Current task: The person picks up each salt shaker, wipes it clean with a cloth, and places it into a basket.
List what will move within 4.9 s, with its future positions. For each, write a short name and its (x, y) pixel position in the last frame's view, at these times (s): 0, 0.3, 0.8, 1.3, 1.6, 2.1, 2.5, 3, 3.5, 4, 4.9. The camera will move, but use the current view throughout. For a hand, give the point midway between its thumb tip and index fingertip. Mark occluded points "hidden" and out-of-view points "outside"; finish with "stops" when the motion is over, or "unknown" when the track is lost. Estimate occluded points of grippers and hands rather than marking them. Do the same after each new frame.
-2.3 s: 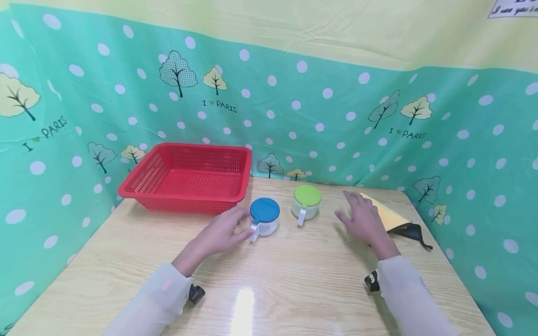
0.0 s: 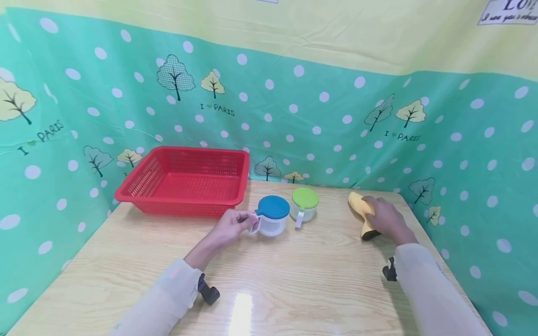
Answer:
salt shaker with blue lid: (273, 215) (276, 207) (282, 196) (283, 191) (281, 189) (281, 187) (281, 187) (279, 186) (275, 184) (276, 184) (280, 184)
yellow cloth with black trim: (366, 214) (360, 205) (347, 194) (335, 191) (323, 194) (316, 197) (309, 199) (306, 205) (300, 209) (303, 208) (307, 207)
left hand: (255, 222) (257, 217) (264, 207) (265, 202) (263, 200) (264, 199) (263, 197) (261, 196) (259, 194) (260, 195) (262, 196)
right hand: (364, 207) (360, 199) (347, 186) (330, 185) (319, 189) (313, 190) (307, 193) (303, 200) (296, 206) (301, 206) (304, 202)

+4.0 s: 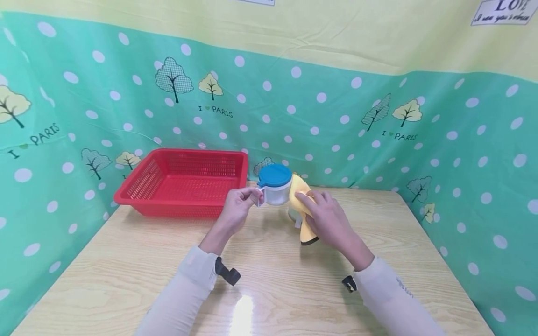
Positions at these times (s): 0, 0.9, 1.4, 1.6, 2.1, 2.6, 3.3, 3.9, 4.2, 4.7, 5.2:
salt shaker with blue lid: (275, 184) (279, 185) (276, 183) (274, 183) (273, 182) (273, 182) (274, 182) (279, 187) (284, 191) (285, 194) (286, 197)
yellow cloth with black trim: (302, 207) (305, 206) (300, 208) (296, 210) (289, 214) (287, 215) (301, 212) (311, 205) (313, 205) (311, 203) (317, 183)
left hand: (259, 195) (261, 197) (259, 194) (258, 193) (258, 192) (258, 193) (257, 194) (260, 199) (262, 204) stops
right hand: (299, 205) (303, 202) (298, 206) (292, 209) (284, 214) (281, 221) (296, 211) (306, 201) (308, 199) (307, 195) (315, 178)

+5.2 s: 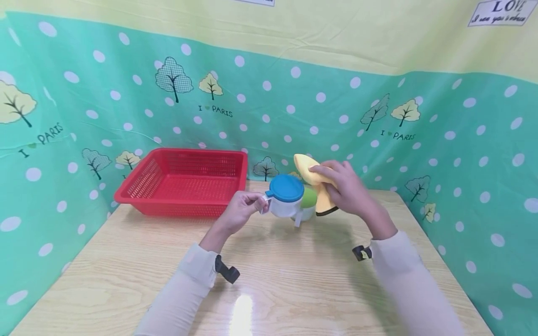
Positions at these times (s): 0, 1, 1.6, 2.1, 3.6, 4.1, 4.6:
yellow cloth with black trim: (316, 182) (298, 179) (290, 184) (300, 180) (310, 193) (313, 201) (313, 203)
right hand: (315, 177) (299, 185) (292, 192) (306, 186) (299, 183) (302, 192) (305, 195)

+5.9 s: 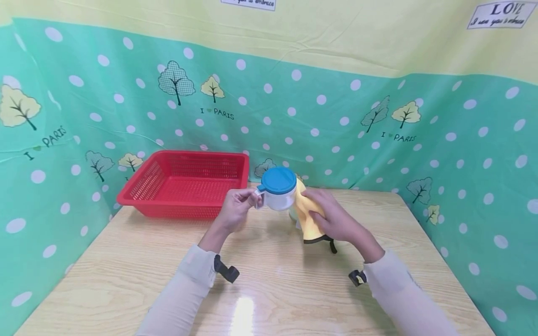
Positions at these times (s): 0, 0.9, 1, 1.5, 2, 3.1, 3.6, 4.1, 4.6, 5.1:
salt shaker with blue lid: (278, 188) (275, 185) (275, 185) (274, 183) (269, 180) (273, 182) (274, 183) (275, 185) (273, 183) (270, 183)
yellow cloth with black trim: (308, 213) (304, 222) (303, 223) (298, 227) (305, 218) (299, 216) (307, 212) (308, 204) (302, 205) (296, 210)
right hand: (304, 204) (298, 220) (296, 222) (291, 226) (301, 215) (297, 213) (305, 204) (307, 197) (300, 201) (294, 206)

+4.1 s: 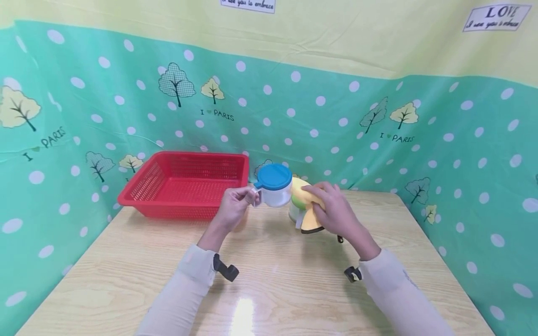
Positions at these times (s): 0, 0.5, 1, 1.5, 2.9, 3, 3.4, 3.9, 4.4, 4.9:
salt shaker with blue lid: (275, 185) (272, 184) (270, 183) (274, 185) (260, 180) (256, 179) (235, 171) (213, 163) (212, 174) (211, 179)
yellow cloth with black trim: (308, 203) (302, 205) (296, 210) (303, 203) (318, 200) (320, 200) (329, 199) (338, 200) (347, 203) (352, 208)
left hand: (255, 197) (253, 196) (251, 196) (252, 200) (242, 191) (238, 189) (220, 180) (202, 171) (201, 181) (200, 185)
right hand: (307, 197) (299, 201) (293, 206) (301, 199) (317, 197) (319, 197) (329, 196) (338, 196) (347, 200) (351, 205)

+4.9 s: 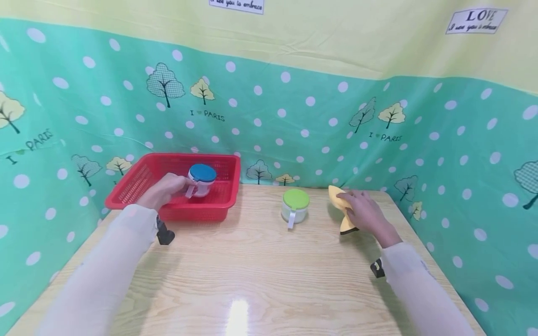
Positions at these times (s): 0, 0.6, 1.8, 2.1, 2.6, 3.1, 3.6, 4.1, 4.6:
left hand: (190, 187) (189, 191) (177, 185) (202, 178) (242, 184) (264, 203) (278, 214) (284, 222) (290, 223)

